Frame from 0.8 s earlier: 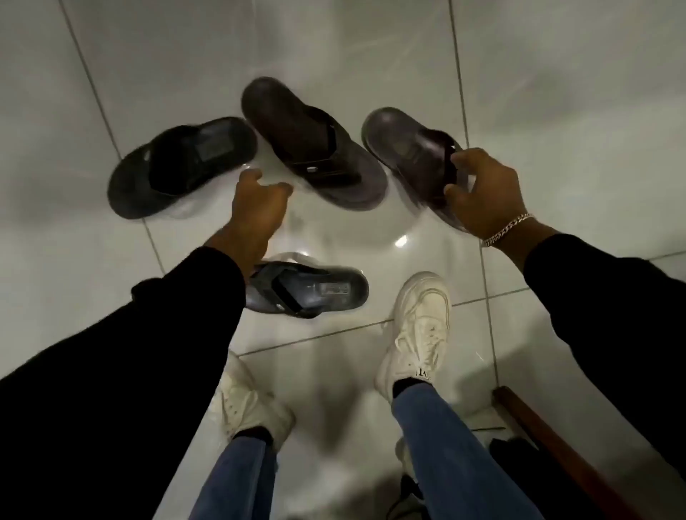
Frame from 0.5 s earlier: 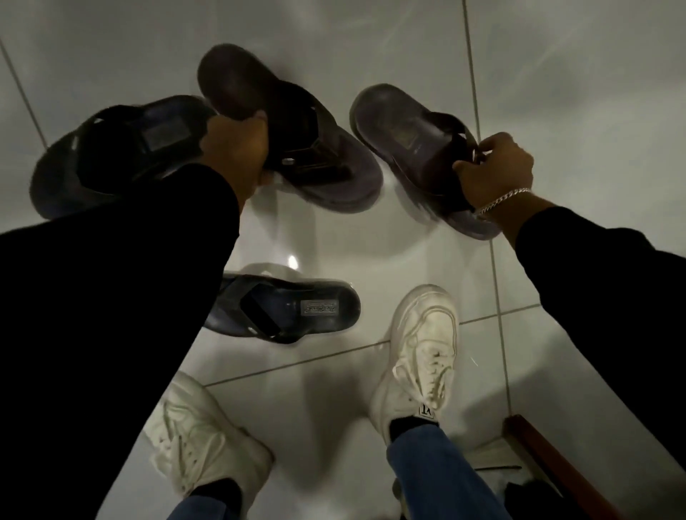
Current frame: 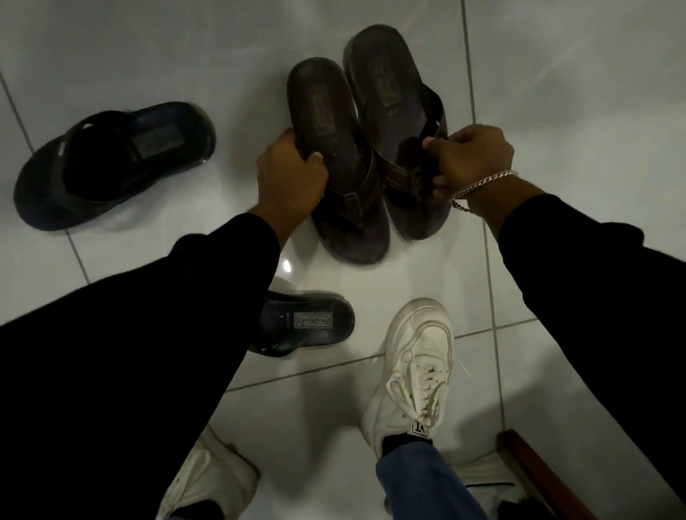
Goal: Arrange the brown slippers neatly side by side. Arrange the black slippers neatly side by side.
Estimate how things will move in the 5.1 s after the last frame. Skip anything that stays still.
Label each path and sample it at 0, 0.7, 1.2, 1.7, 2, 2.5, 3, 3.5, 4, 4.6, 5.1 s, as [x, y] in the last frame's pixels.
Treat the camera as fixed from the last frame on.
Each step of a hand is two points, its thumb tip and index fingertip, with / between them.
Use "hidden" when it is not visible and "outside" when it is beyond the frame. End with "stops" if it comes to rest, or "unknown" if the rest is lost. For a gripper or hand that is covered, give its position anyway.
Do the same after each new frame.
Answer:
brown leather slipper: [338, 160] [366, 119] [371, 87] stops
brown leather slipper: [398, 131] [437, 97] [443, 67] stops
black slipper: [113, 161] [113, 161] [113, 161] [113, 161] [113, 161] [122, 154] [147, 177] [116, 193] [64, 202] outside outside
black slipper: [287, 323] [287, 323] [287, 323] [287, 323] [287, 323] [246, 313] [176, 217] [150, 195] [80, 190] outside outside
left hand: [316, 154]/[315, 147] [339, 136]/[339, 140] [337, 97]/[344, 117] [295, 114]/[307, 123] [181, 185]/[177, 165] [96, 170]/[58, 139] [102, 171]/[101, 164] [82, 203]/[87, 207] [33, 215]/[42, 214] outside outside
right hand: [422, 132]/[436, 151] [474, 145]/[455, 124] [482, 121]/[473, 96] [457, 120]/[489, 94] [322, 274]/[342, 250] [262, 316]/[286, 328] [226, 226]/[226, 231] [194, 197]/[184, 186] [168, 217]/[140, 191] [53, 197]/[59, 165] [39, 201]/[45, 164]

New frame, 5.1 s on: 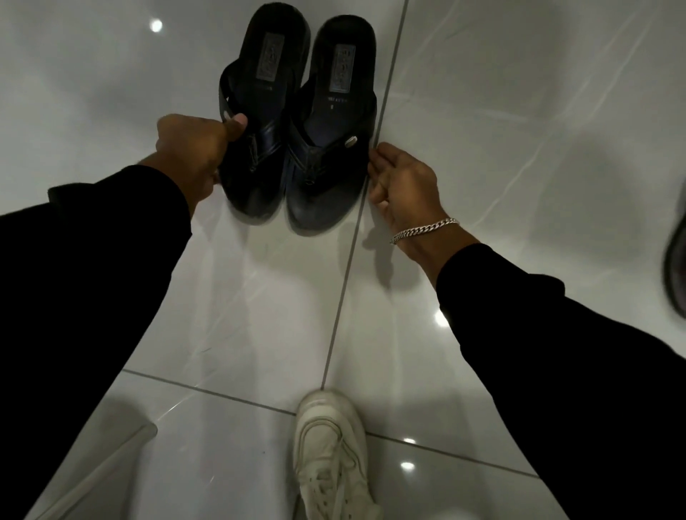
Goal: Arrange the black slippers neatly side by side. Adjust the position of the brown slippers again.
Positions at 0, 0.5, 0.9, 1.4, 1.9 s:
brown leather slipper: [676, 268] [676, 268] [676, 268] [676, 268] outside
black slipper: [260, 113] [272, 117] [307, 117] hidden hidden
black slipper: [332, 125] [342, 130] [380, 117] hidden hidden
left hand: [252, 111]/[236, 128] [257, 116]/[248, 135] [363, 182]/[356, 148] outside outside
right hand: [379, 189]/[381, 156] [388, 201]/[391, 165] [537, 205]/[533, 191] outside outside

